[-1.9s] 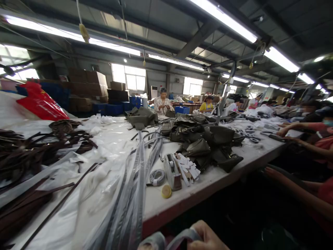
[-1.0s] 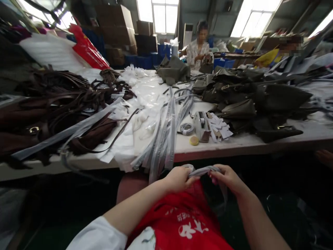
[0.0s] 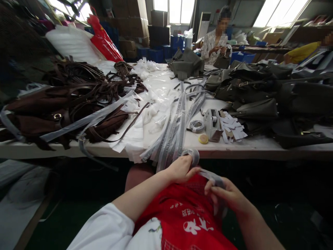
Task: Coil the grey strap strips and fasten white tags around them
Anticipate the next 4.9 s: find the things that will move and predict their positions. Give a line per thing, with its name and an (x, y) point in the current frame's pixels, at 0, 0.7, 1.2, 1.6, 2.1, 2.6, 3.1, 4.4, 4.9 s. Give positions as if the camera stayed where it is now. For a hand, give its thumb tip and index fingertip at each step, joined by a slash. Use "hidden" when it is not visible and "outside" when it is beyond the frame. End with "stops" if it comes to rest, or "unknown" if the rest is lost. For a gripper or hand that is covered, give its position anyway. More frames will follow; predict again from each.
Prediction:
grey strap in clear sleeve: (193, 159) (185, 155) (192, 155) (194, 159) (189, 178) (188, 191) (187, 195) stops
white paper tag strip: hidden hidden hidden hidden hidden hidden (223, 132) (189, 186) (192, 190)
left hand: (201, 167)/(195, 165) (179, 142)/(190, 151) (195, 156)/(194, 157) (197, 169)/(194, 169) (195, 166)/(191, 183) (193, 175)/(195, 181) (190, 180)/(190, 186) (189, 181)/(190, 187) (191, 189)/(190, 190)
right hand: (209, 188)/(203, 191) (202, 176)/(199, 176) (195, 174)/(188, 182) (212, 161)/(195, 169) (195, 176)/(190, 170) (189, 184)/(188, 184) (225, 140)/(226, 141) (189, 186)/(192, 188) (190, 181)/(193, 187)

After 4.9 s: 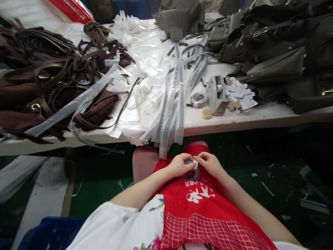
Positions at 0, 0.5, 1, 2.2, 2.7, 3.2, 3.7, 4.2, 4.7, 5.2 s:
grey strap in clear sleeve: (191, 170) (191, 169) (188, 172) (180, 170) (181, 164) (184, 154) (188, 141) (183, 140) (192, 143) (203, 116)
white paper tag strip: (196, 165) (195, 168) (192, 169) (185, 161) (181, 160) (186, 151) (191, 141) (185, 139) (192, 145) (203, 117)
left hand: (195, 165)/(194, 166) (193, 166)/(194, 166) (194, 166)/(191, 166) (184, 160)/(186, 161) (182, 157)/(181, 159) unknown
right hand: (194, 158)/(197, 162) (193, 158)/(194, 161) (192, 161)/(191, 161) (203, 139)/(200, 136) (226, 96)/(223, 101) (222, 115)/(219, 117) (198, 144)/(196, 149) (188, 146)/(189, 152) (191, 146)/(188, 146) (198, 123)/(202, 123)

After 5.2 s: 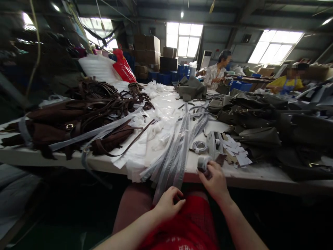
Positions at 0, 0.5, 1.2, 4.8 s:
grey strap in clear sleeve: (203, 165) (199, 143) (204, 141) (204, 141)
grey strap in clear sleeve: (184, 146) (184, 146) (181, 155) (198, 185)
left hand: (183, 201)/(183, 199) (171, 192)/(172, 194) (173, 185)/(174, 190) (193, 172)/(204, 181)
right hand: (199, 169)/(202, 170) (197, 148)/(198, 143) (182, 161)/(186, 167) unknown

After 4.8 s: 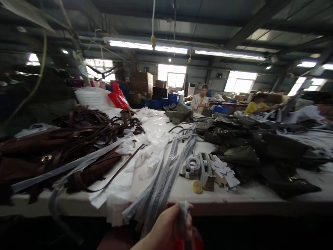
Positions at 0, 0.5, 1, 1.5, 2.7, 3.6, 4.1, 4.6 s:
grey strap in clear sleeve: (183, 217) (175, 204) (168, 195) (186, 242) (179, 212) outside outside outside

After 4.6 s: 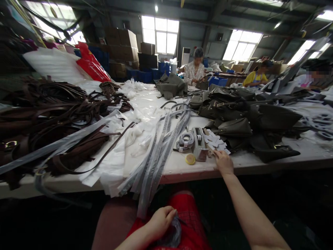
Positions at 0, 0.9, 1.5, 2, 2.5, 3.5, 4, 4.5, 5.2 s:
grey strap in clear sleeve: (173, 231) (174, 231) (172, 237) (174, 238) (175, 239) (168, 242) (170, 239) (172, 229) (171, 199)
white paper tag strip: (212, 147) (200, 188) (176, 225) (179, 224) (180, 228) (174, 231) (175, 224) (175, 225) (172, 200)
left hand: (177, 210)/(173, 220) (178, 211)/(177, 221) (176, 213)/(178, 222) (179, 228)/(181, 228) (181, 228)/(182, 229) (173, 225)/(174, 228) (176, 223)/(172, 217) (173, 225)/(172, 216) (174, 203)/(169, 195)
right hand: (217, 155)/(213, 152) (213, 180)/(214, 179) (181, 228)/(179, 229) (179, 214)/(181, 222) (174, 217)/(173, 220) (178, 232)/(171, 228) (202, 174)/(200, 172) (204, 148)/(203, 150) (176, 204)/(179, 211)

